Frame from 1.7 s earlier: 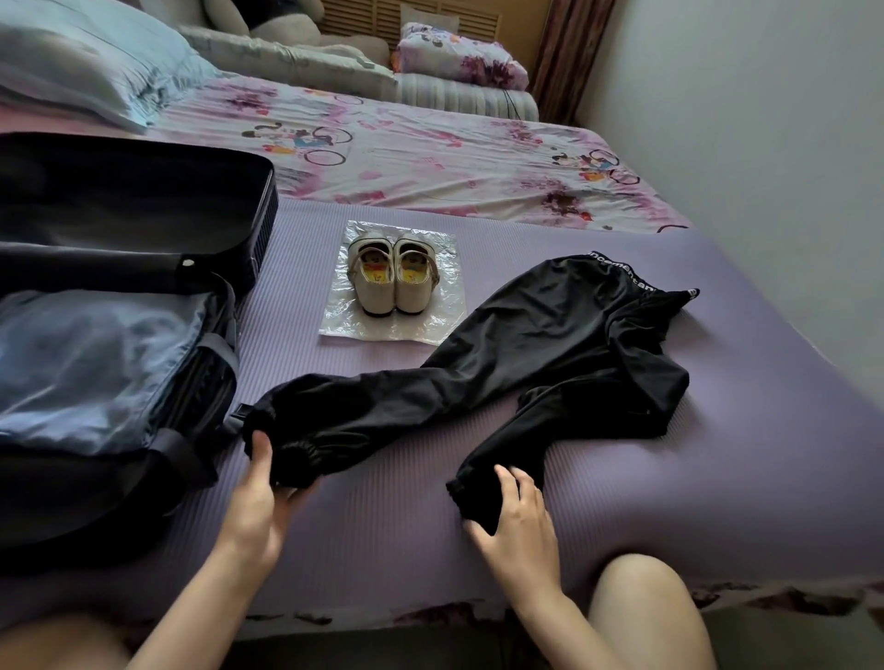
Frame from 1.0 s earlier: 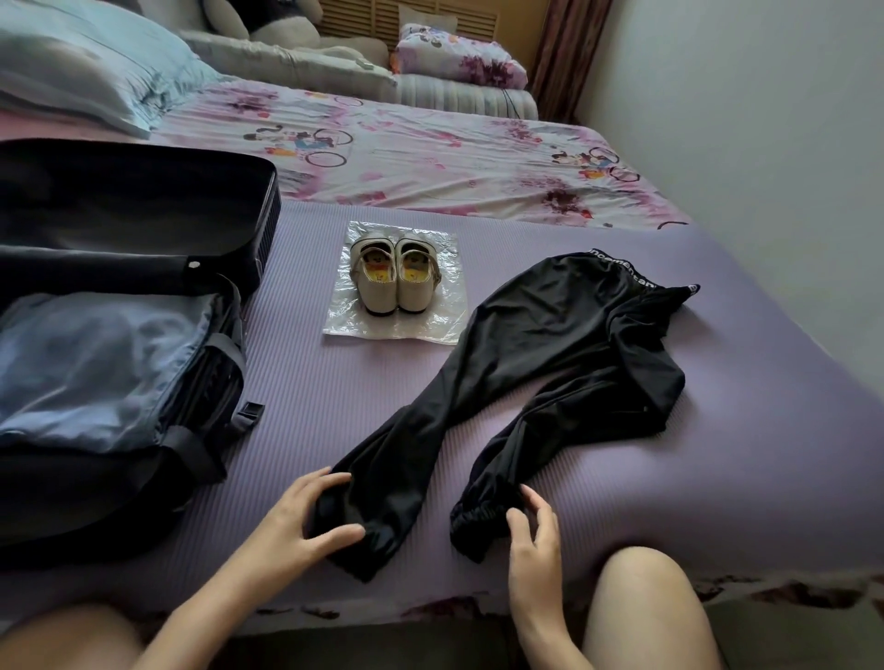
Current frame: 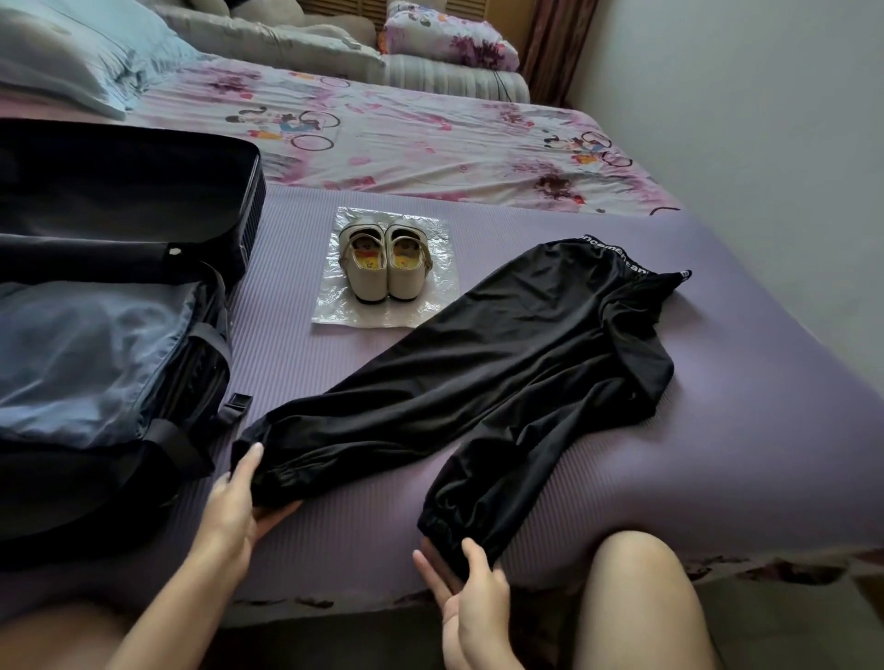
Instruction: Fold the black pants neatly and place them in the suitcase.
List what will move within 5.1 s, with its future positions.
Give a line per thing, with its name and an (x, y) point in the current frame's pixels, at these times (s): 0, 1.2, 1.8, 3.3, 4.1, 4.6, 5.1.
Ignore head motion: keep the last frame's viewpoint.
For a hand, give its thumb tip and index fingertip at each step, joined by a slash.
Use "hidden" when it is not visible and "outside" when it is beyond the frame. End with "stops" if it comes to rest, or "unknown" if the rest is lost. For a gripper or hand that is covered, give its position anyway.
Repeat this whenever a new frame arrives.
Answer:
black pants: (504, 373) (487, 382) (478, 379) (492, 390) (501, 390) (509, 392) (533, 406)
left hand: (258, 444)/(273, 443) (342, 496)/(302, 471) (306, 476)/(264, 441) (354, 477)/(344, 484) (478, 463)/(469, 427) (534, 485)/(532, 478) (542, 523)/(552, 522)
right hand: (460, 543)/(462, 532) (338, 547)/(327, 550) (482, 485)/(481, 457) (580, 452)/(576, 450) (693, 447)/(685, 440) (692, 379)/(701, 385) (795, 465)/(797, 476)

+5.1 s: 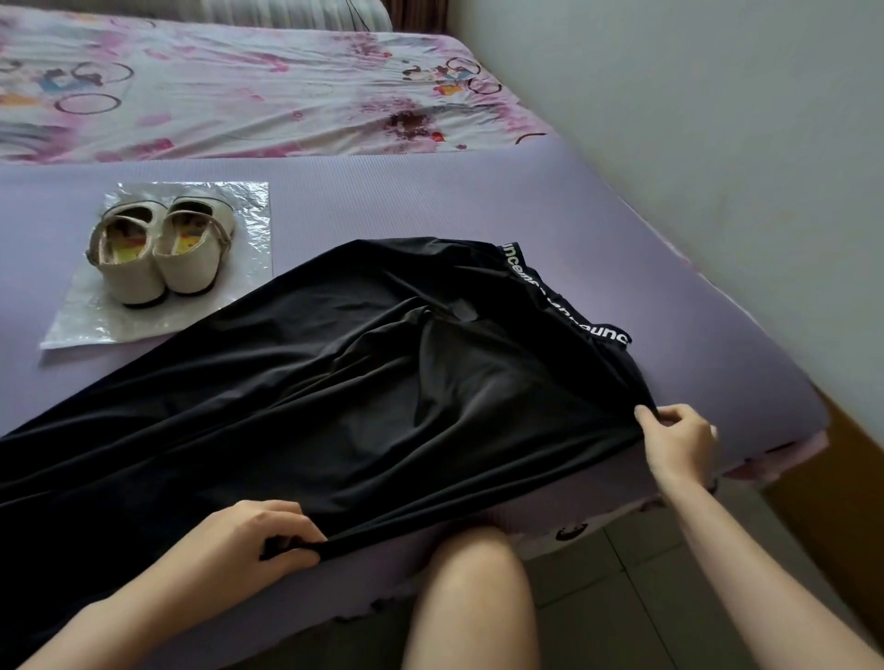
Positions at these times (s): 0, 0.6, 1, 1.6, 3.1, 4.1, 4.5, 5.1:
black pants: (331, 407) (346, 410) (374, 420) (376, 428) (344, 441) (339, 457) (327, 467) (329, 480)
left hand: (326, 565)/(329, 566) (336, 490)/(322, 423) (337, 497)/(319, 429) (331, 425)/(318, 383) (293, 410)/(284, 385) (183, 371)/(166, 350) (135, 376)/(122, 371) (123, 322)/(106, 306)
right hand: (645, 407)/(649, 417) (616, 337)/(625, 349) (689, 362)/(691, 367) (543, 330)/(550, 305) (416, 314)/(416, 301) (420, 289)/(417, 270) (406, 281)/(409, 277) (402, 258)/(406, 247)

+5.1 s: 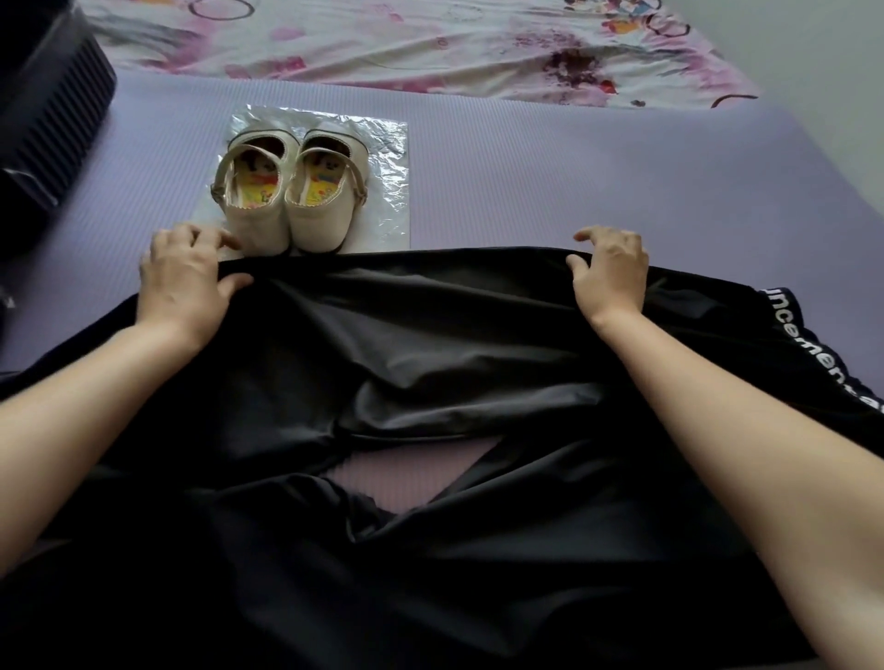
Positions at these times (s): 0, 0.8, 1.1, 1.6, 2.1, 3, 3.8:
black pants: (449, 518) (437, 526) (407, 551) (353, 499) (398, 488) (473, 406) (479, 388)
left hand: (242, 280)/(226, 256) (278, 442)/(284, 437) (283, 517)/(292, 487) (196, 538)/(189, 518) (352, 625)/(356, 542) (653, 394)/(612, 337) (616, 414)/(598, 364)
right hand: (577, 248)/(581, 233) (460, 410)/(461, 407) (471, 471)/(460, 435) (436, 463)/(441, 467) (652, 498)/(665, 451) (809, 311)/(836, 305) (773, 270)/(825, 245)

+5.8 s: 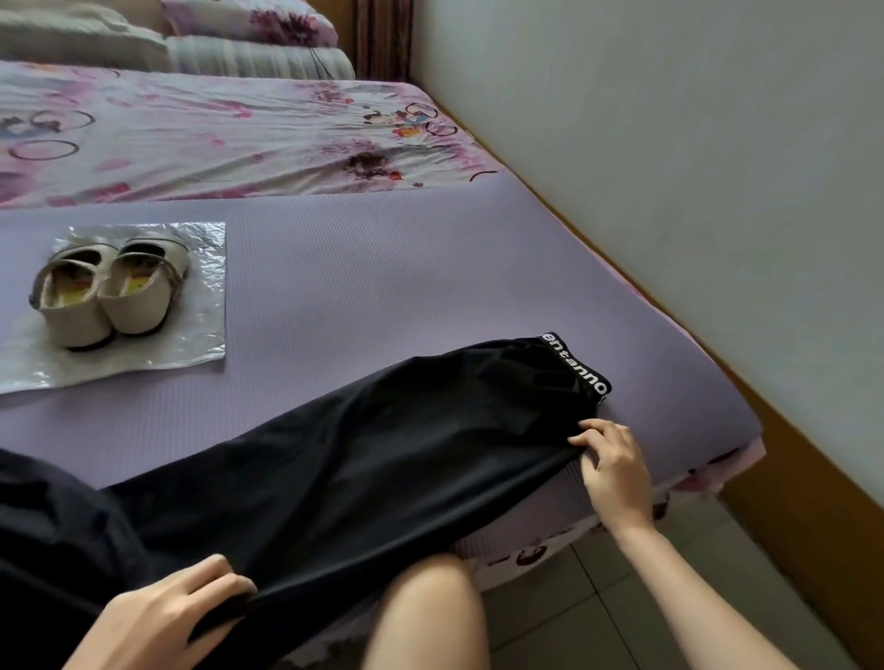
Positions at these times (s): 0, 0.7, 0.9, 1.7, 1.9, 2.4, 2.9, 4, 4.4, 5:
black pants: (318, 490) (282, 518) (284, 518) (262, 536) (254, 538) (187, 580) (153, 598) outside outside outside
left hand: (240, 592)/(251, 591) (262, 648)/(262, 645) (266, 630)/(266, 647) outside outside outside outside outside outside outside
right hand: (587, 459)/(574, 445) (585, 455)/(569, 444) (596, 455)/(568, 438) (64, 562)/(125, 517) (53, 534)/(119, 503) outside outside outside outside outside

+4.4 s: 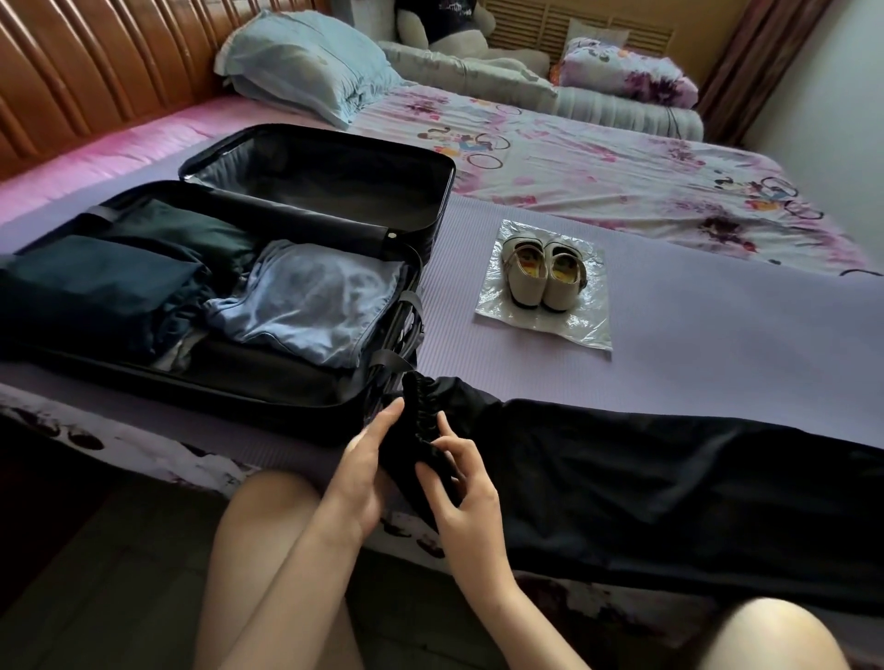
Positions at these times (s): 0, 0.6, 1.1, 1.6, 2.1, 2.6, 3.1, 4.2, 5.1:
black pants: (642, 497) (644, 496) (652, 480) (630, 477) (652, 477) (699, 488) (724, 499) (697, 472) (671, 445)
left hand: (407, 406)/(420, 405) (406, 401)/(390, 384) (424, 398)/(390, 390) (395, 369)/(378, 371) (434, 395)/(415, 372) (465, 376)/(515, 393) (495, 465)/(481, 438) (502, 486)/(500, 476) (463, 423)/(462, 403)
right hand: (417, 466)/(422, 451) (444, 455)/(440, 409) (512, 409)/(512, 401) (523, 409)/(532, 385) (487, 405)/(471, 398) (501, 430)/(512, 404) (634, 467)/(638, 443) (520, 357)/(531, 375) (504, 358)/(510, 350)

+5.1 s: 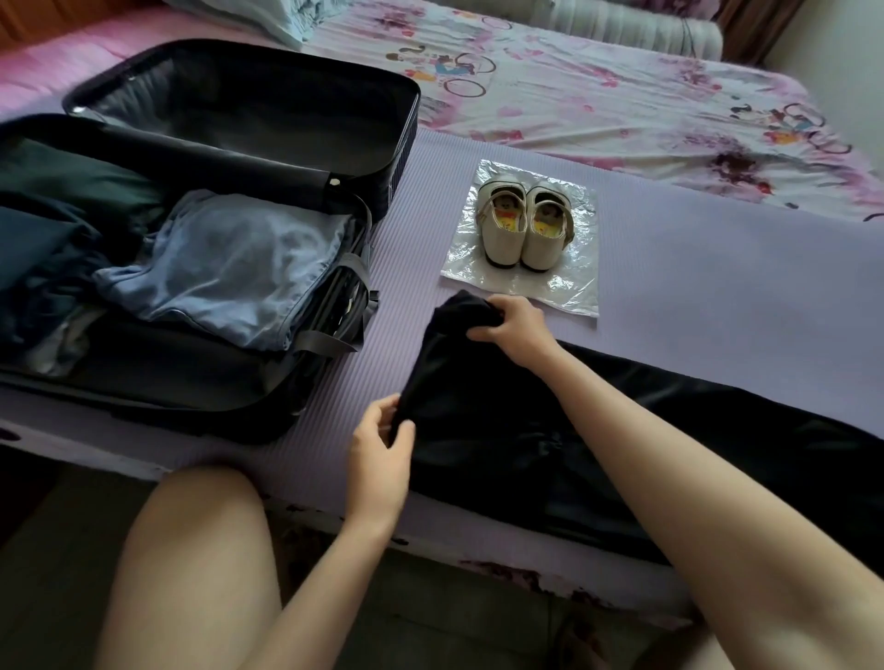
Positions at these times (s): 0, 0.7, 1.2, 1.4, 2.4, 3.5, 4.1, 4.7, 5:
black pants: (656, 442) (635, 446) (623, 453) (610, 460) (638, 453) (552, 435) (539, 431) (556, 438) (551, 431)
left hand: (410, 417)/(408, 393) (446, 450)/(440, 421) (544, 413)/(544, 408) (675, 448)/(675, 426) (695, 379)/(695, 389) (593, 410)/(591, 362) (496, 464)/(502, 406) (535, 451)/(526, 407) (636, 481)/(621, 423)
right hand: (466, 333)/(475, 323) (501, 405)/(532, 365) (719, 468)/(730, 438) (877, 521)/outside (841, 458)/(876, 467) (693, 485)/(735, 446) (592, 500)/(577, 442) (598, 481)/(597, 428) (739, 476)/(767, 475)

